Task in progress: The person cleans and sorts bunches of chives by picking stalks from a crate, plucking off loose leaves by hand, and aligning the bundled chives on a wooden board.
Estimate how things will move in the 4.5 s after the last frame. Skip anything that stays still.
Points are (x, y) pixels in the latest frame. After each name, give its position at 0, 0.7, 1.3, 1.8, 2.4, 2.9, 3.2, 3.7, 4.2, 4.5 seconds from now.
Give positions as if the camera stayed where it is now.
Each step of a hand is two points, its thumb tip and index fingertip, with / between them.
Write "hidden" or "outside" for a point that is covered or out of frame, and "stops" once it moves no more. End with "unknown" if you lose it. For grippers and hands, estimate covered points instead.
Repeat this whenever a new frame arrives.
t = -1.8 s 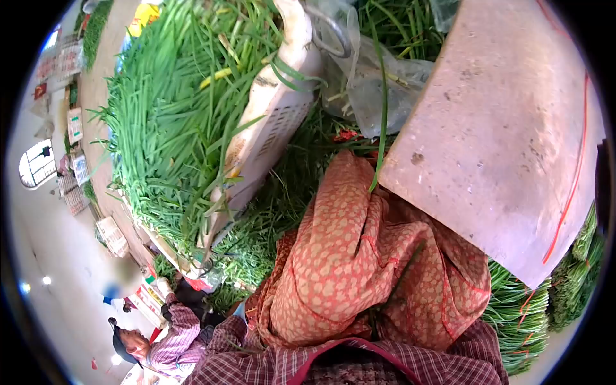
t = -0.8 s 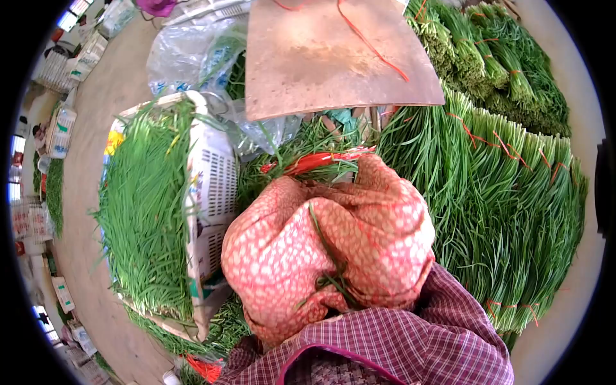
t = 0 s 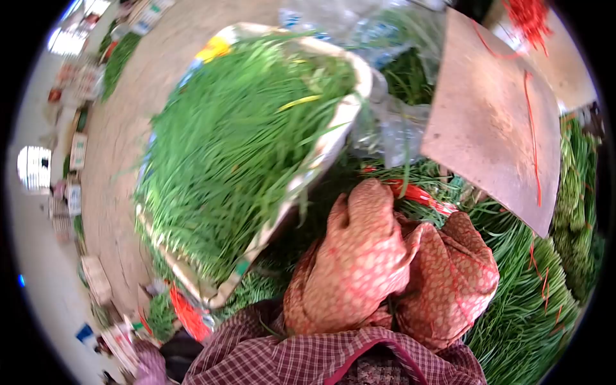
bunch of green chives: hidden hidden (173, 191) (168, 189) (159, 198) (153, 193) (141, 207) (133, 221) (156, 278) (282, 290)
left hand: (317, 280)/(316, 279) (163, 289)/(159, 280) (181, 255)/(162, 255) (182, 255)/(164, 255) (181, 255)/(163, 256) (174, 261)/(105, 238) (143, 240)/(109, 191) (168, 236)/(100, 176) unknown
right hand: (443, 278)/(446, 277) (302, 307)/(302, 280) (174, 233)/(148, 204) (180, 233)/(163, 205) (165, 235)/(146, 209) (158, 226)/(140, 174) (178, 233)/(157, 169) (128, 248)/(101, 186) unknown

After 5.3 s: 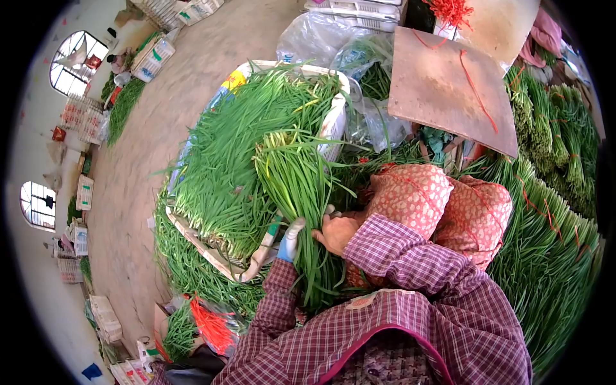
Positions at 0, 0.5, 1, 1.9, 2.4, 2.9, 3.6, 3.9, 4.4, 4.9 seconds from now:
bunch of green chives: (300, 197) (261, 179) (263, 190) (254, 210) (252, 210) (253, 217) (257, 217) (265, 216) (260, 212) (259, 212)
left hand: (301, 218)/(323, 207) (275, 233)/(282, 218) (273, 263)/(279, 240) (246, 280)/(262, 267) (250, 281)/(265, 270) (248, 287)/(263, 271) (250, 286)/(264, 271) (253, 286)/(267, 269) (253, 280)/(270, 271) (256, 280)/(270, 259)
right hand: (311, 235)/(330, 223) (333, 238)/(334, 229) (301, 174)/(306, 106) (340, 150)/(341, 103) (290, 177)/(292, 166) (362, 131)/(365, 112) (346, 135)/(342, 131) (302, 173)/(303, 163) (359, 129)/(365, 125) (348, 175)/(340, 173)

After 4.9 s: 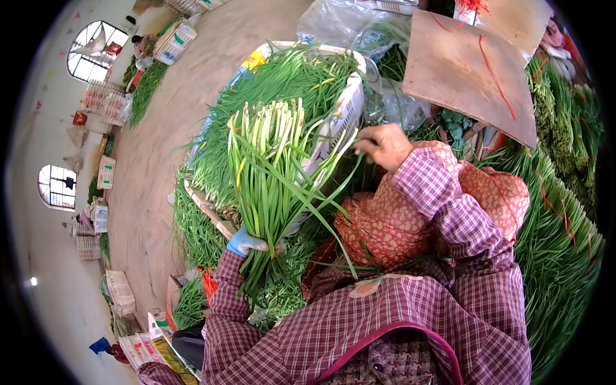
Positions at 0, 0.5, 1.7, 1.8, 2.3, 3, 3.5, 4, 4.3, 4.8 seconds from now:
bunch of green chives: (267, 183) (270, 180) (285, 184) (286, 184) (289, 179) (278, 160) (282, 153) (268, 157) (268, 160) (259, 167)
left hand: (261, 251)/(277, 231) (279, 238)/(280, 210) (291, 240)/(288, 211) (290, 239)/(288, 212) (289, 239)/(285, 206) (266, 216)/(253, 183) (258, 205)/(249, 162) (233, 200)/(237, 153) stops
right hand: (354, 149)/(348, 147) (302, 165)/(317, 132) (309, 158)/(304, 147) (309, 154)/(303, 143) (351, 98)/(360, 90) (370, 82)/(376, 72) (342, 91)/(353, 91) (310, 124)/(333, 110) (338, 118)/(348, 117) (310, 153)/(302, 142)

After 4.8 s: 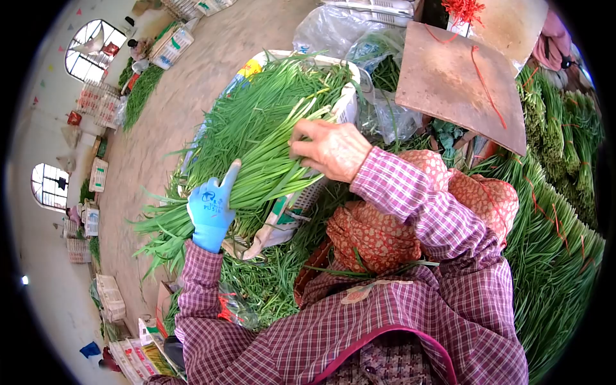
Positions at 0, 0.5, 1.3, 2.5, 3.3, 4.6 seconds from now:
bunch of green chives: (255, 173) (249, 173) (257, 174) (266, 181) (267, 190) (270, 187)
left hand: (225, 204)/(235, 162) (216, 209)/(218, 167) (208, 209)/(220, 168) (212, 205)/(231, 171) (216, 206)/(234, 176) (216, 201)/(243, 173)
right hand: (306, 160)/(299, 149) (359, 123)/(362, 114) (373, 140)/(381, 132) (336, 147)/(339, 143) (342, 153)/(344, 150) (316, 161)/(326, 154)

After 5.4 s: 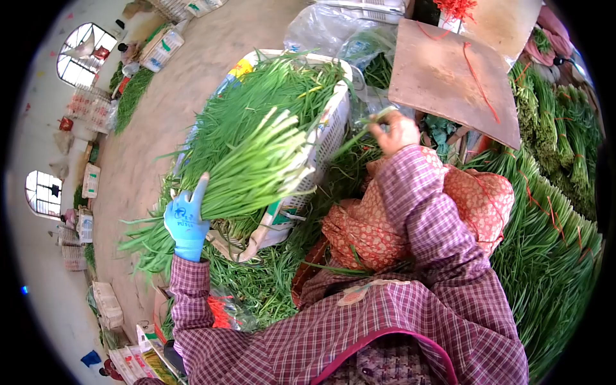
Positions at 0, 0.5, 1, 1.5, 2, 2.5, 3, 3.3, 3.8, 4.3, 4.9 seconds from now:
bunch of green chives: (241, 181) (216, 155) (257, 154) (235, 167) (240, 168) (326, 140) (375, 149) (381, 149) (354, 158) (350, 160) (350, 163)
left hand: (197, 213)/(203, 176) (228, 218)/(229, 198) (264, 229)/(270, 210) (244, 233)/(251, 229) (245, 233)/(261, 234) (350, 201)/(355, 189) (411, 229)/(412, 206) (309, 199)/(326, 147) (304, 92)/(297, 61) (294, 101)/(283, 70) (286, 84)/(287, 76)
right hand: (372, 128)/(379, 126) (354, 129)/(360, 124) (305, 115)/(307, 105) (388, 102)/(388, 97) (328, 156)/(325, 148) (351, 54)/(325, 71) (401, 87)/(353, 83) (413, 83)/(343, 77) (321, 113)/(296, 81) (319, 69)/(305, 67) (307, 62)/(294, 52)

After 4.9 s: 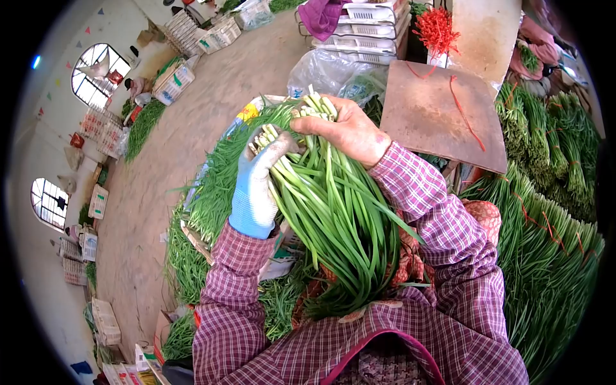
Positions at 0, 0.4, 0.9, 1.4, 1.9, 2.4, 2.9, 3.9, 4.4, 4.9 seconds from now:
bunch of green chives: (332, 202) (271, 178) (264, 197) (294, 213) (315, 216) (313, 223) (292, 206) (275, 194) (277, 190) (283, 195)
left hand: (282, 142)/(283, 134) (120, 152)/(123, 148) (151, 133)/(163, 117) (231, 150)/(251, 127) (275, 165)/(283, 142) (270, 161)/(286, 147) (249, 139)/(263, 123) (255, 142)/(250, 115) (255, 124)/(248, 111) (276, 111)/(263, 99)
right hand: (297, 123)/(289, 113) (463, 39)/(456, 42) (264, 80)/(266, 85) (244, 147)/(247, 133) (264, 157)/(265, 119) (299, 202)/(291, 197) (304, 186)/(319, 164) (303, 161)/(297, 168) (305, 195)/(312, 188) (281, 175)/(291, 160)

